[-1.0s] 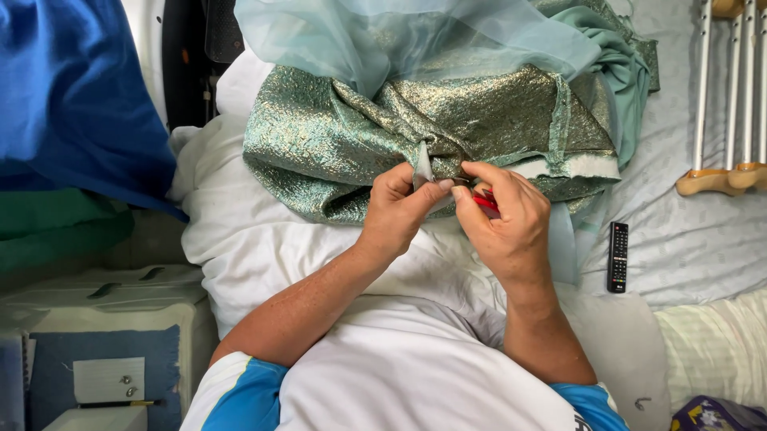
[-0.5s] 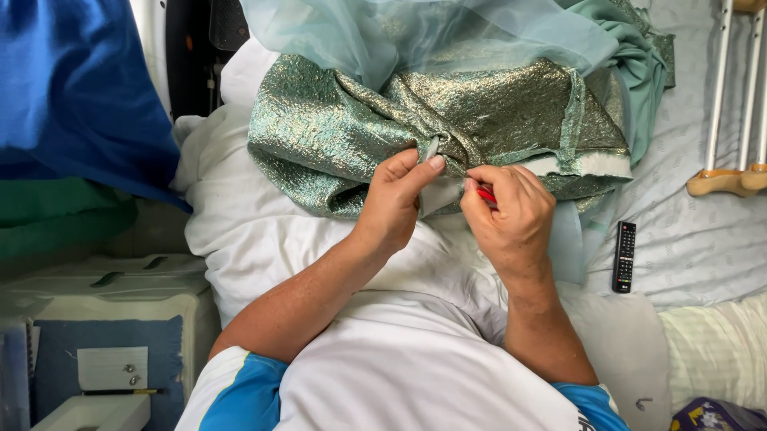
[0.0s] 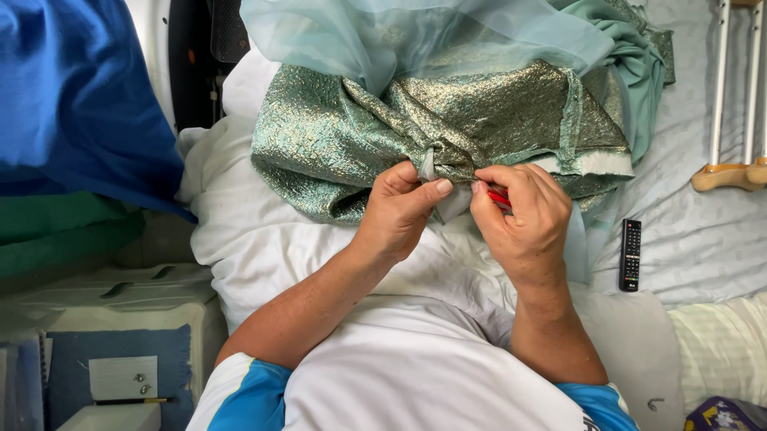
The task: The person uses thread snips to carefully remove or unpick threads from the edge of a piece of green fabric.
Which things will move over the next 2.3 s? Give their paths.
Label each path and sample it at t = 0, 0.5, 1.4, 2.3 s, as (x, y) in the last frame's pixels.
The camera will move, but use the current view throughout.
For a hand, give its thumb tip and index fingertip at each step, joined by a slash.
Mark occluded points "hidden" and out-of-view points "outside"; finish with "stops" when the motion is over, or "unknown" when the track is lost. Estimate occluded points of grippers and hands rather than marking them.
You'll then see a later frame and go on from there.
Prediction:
red thread snips: (497, 198) (488, 212) (493, 218) (482, 211)
right hand: (479, 177)/(477, 175) (462, 210)/(465, 190) (470, 211)/(473, 196) (463, 204)/(464, 194)

